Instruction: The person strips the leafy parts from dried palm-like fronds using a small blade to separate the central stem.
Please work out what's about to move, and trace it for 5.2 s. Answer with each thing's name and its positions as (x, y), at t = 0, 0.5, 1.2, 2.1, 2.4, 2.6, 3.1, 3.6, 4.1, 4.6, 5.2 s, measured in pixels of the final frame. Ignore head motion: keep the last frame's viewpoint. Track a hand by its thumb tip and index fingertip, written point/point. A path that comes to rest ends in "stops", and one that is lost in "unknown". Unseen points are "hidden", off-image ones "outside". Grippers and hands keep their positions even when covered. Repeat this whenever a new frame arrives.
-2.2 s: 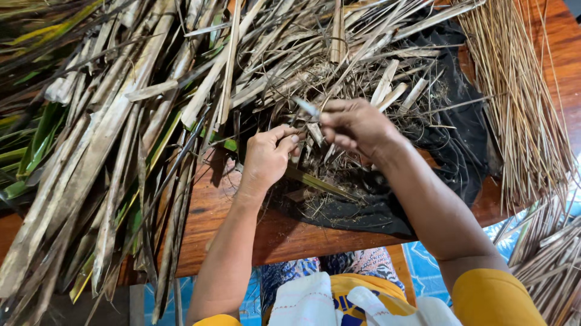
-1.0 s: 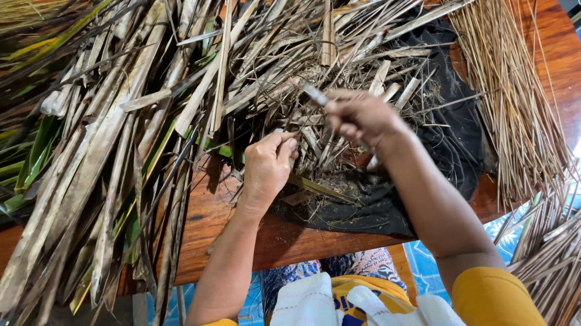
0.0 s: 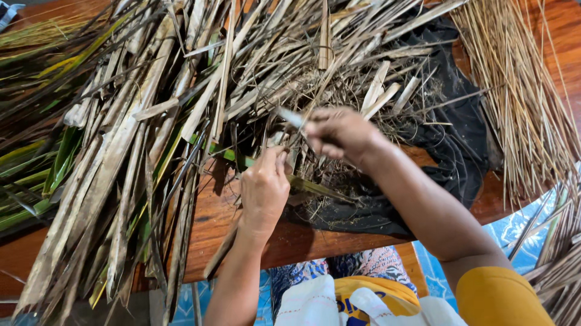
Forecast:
small metal knife: (314, 129) (331, 117) (325, 122) (315, 133) (358, 100) (308, 149) (310, 140) (302, 167) (332, 116) (291, 162) (300, 144)
thin palm midrib with flat brown base: (295, 140) (299, 142) (302, 151) (300, 151) (309, 143) (289, 154) (295, 155) (279, 161) (285, 157) (279, 150) (288, 149)
left hand: (279, 156)/(285, 152) (274, 173)/(281, 170) (279, 187)/(291, 185) (277, 178)/(290, 178) (272, 192)/(281, 187) (272, 179)/(280, 176) (277, 177)/(284, 176) (264, 185)/(268, 182) (264, 208)/(265, 207) (266, 165)/(273, 169) (285, 170)/(294, 170)
right hand: (309, 127)/(304, 129) (327, 108)/(317, 99) (322, 119)/(315, 123) (310, 131)/(304, 138) (353, 90)/(337, 92) (300, 143)/(284, 140) (307, 137)/(296, 135) (291, 169)/(275, 165) (328, 108)/(317, 99) (284, 163)/(268, 148) (296, 142)/(287, 134)

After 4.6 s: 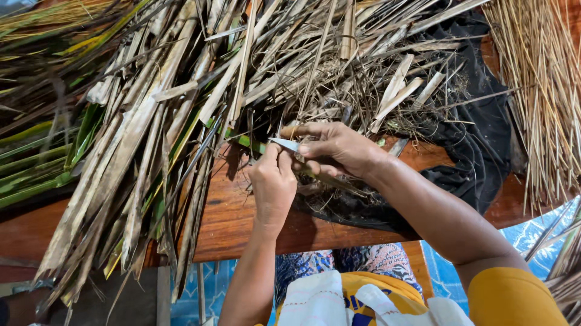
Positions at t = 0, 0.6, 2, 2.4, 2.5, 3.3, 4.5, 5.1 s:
small metal knife: (307, 150) (316, 134) (420, 52) (334, 122) (330, 126) (326, 132) (363, 103) (306, 167)
thin palm midrib with flat brown base: (295, 138) (305, 138) (252, 148) (300, 124) (303, 124) (299, 129) (308, 161) (287, 166)
left hand: (281, 152)/(288, 157) (300, 159)/(309, 160) (239, 156)/(249, 152) (290, 131)/(296, 131) (297, 128)/(303, 128) (299, 140)/(303, 137) (255, 257)/(260, 260) (279, 177)/(284, 174)
right hand: (301, 151)/(284, 135) (313, 131)/(304, 122) (407, 44)/(406, 32) (327, 119)/(315, 113) (323, 125)/(309, 113) (319, 131)/(309, 125) (354, 91)/(342, 79) (297, 170)/(280, 160)

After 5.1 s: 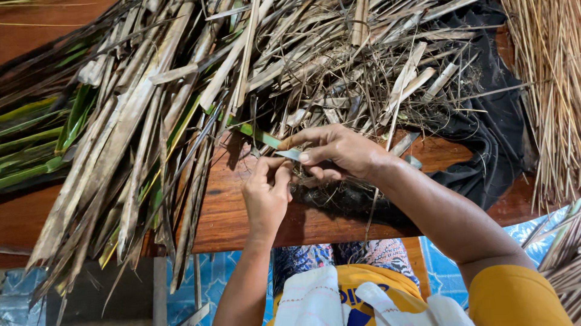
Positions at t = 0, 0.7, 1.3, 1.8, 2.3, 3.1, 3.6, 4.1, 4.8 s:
small metal knife: (310, 158) (371, 93) (330, 119) (319, 144) (337, 118) (322, 131) (314, 145) (329, 128) (334, 118)
thin palm midrib with flat brown base: (290, 156) (316, 140) (314, 137) (303, 153) (315, 148) (304, 155) (302, 156) (311, 159) (317, 148)
left hand: (282, 167)/(287, 164) (293, 175)/(298, 177) (304, 154)/(307, 154) (297, 163)/(299, 162) (302, 175)/(306, 167) (299, 170)/(299, 167) (301, 165)/(299, 166) (303, 186)/(302, 185) (311, 167)/(317, 173)
right hand: (302, 160)/(283, 149) (364, 77)/(352, 77) (326, 112)/(319, 121) (311, 140)/(298, 144) (335, 109)/(322, 113) (318, 126)/(303, 125) (309, 143)/(298, 148) (322, 121)/(314, 119) (329, 113)/(317, 113)

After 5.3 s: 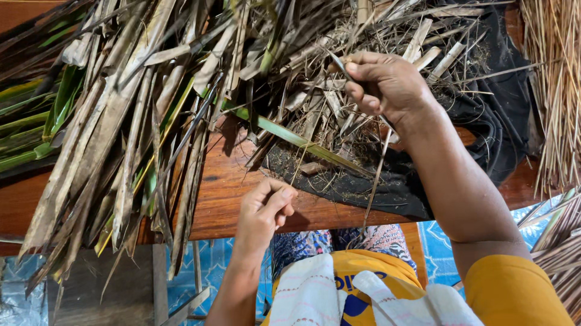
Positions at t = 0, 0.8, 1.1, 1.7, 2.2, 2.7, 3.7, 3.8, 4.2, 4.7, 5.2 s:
small metal knife: (359, 86) (311, 137) (310, 136) (382, 75) (310, 134) (369, 80) (308, 138) (303, 142) (311, 133) (339, 101) (311, 140)
thin palm midrib with flat brown base: (309, 145) (290, 143) (297, 145) (310, 129) (294, 141) (307, 121) (293, 144) (291, 144) (293, 142) (306, 145) (280, 162)
left hand: (290, 190)/(294, 199) (289, 155)/(289, 156) (297, 153)/(294, 155) (276, 180)/(274, 182) (292, 148)/(291, 149) (278, 166)/(278, 169) (291, 149)/(289, 151) (289, 147)/(286, 149) (293, 152)/(292, 154) (297, 188)/(298, 190) (266, 181)/(269, 179)
right hand: (348, 72)/(338, 70) (303, 132)/(288, 129) (300, 135)/(289, 132) (379, 47)/(363, 42) (299, 131)/(288, 134) (364, 57)/(352, 51) (299, 135)/(287, 139) (295, 142)/(285, 143) (303, 131)/(294, 131) (333, 90)/(320, 87) (301, 135)/(284, 137)

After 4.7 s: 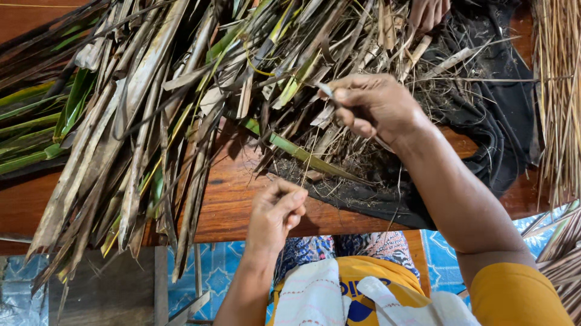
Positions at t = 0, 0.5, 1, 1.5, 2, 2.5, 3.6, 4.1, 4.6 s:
small metal knife: (347, 107) (318, 144) (352, 106) (310, 171) (298, 174) (297, 168) (299, 203) (308, 217) (312, 236)
thin palm midrib with flat brown base: (313, 149) (287, 166) (305, 153) (285, 189) (271, 185) (276, 174) (203, 210) (164, 236) (100, 279)
left hand: (303, 193)/(304, 194) (272, 185)/(275, 182) (274, 191)/(278, 192) (287, 210)/(288, 204) (270, 195)/(271, 188) (276, 182)/(278, 176) (195, 223)/(201, 207) unknown
right hand: (341, 96)/(328, 93) (309, 140)/(292, 141) (344, 95)/(330, 88) (304, 171)/(288, 164) (286, 174)/(269, 162) (287, 168)/(272, 165) (283, 200)/(263, 186) (295, 219)/(274, 207) (296, 253)/(280, 179)

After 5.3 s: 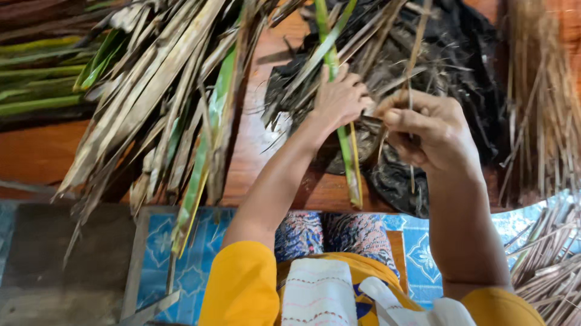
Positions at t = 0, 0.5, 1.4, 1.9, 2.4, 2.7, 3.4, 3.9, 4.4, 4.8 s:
small metal knife: (410, 136) (473, 130) (463, 126) (449, 157) (442, 172) (446, 166) (445, 165) (442, 170) (462, 162) (464, 156)
thin palm midrib with flat brown base: (414, 63) (494, 89) (515, 80) (498, 125) (492, 132) (477, 125) (468, 140) (474, 143) (485, 135) (470, 139)
narrow green palm leaflet: (341, 122) (261, 80) (258, 94) stops
bent green palm leaflet with yellow rib: hidden hidden hidden outside (144, 38) (162, 53) (156, 65) (160, 76) stops
small bunch of dried brown leaflets: (368, 50) (368, 50) (368, 50) (368, 50) (368, 50) (368, 50) (368, 50) (368, 50) (372, 24) (384, 53)
short dried leaf scrap: hidden hidden hidden hidden hidden hidden (297, 13) (297, 13) (297, 13) outside
left hand: (368, 99)/(363, 91) (282, 75)/(278, 23) outside (90, 36)/(80, 45) (112, 138)/(105, 145) (153, 140)/(126, 140) (180, 97)/(171, 63) (317, 67)/(303, 44) (337, 50)/(331, 57) (309, 22)/(310, 18)
right hand: (388, 116)/(381, 116) (474, 110)/(437, 113) (465, 110)/(426, 126) (450, 145)/(410, 151) (437, 148)/(403, 156) (447, 142)/(410, 146) (452, 148)/(413, 157) (447, 153)/(411, 163) (472, 143)/(435, 153) (477, 143)/(438, 154)

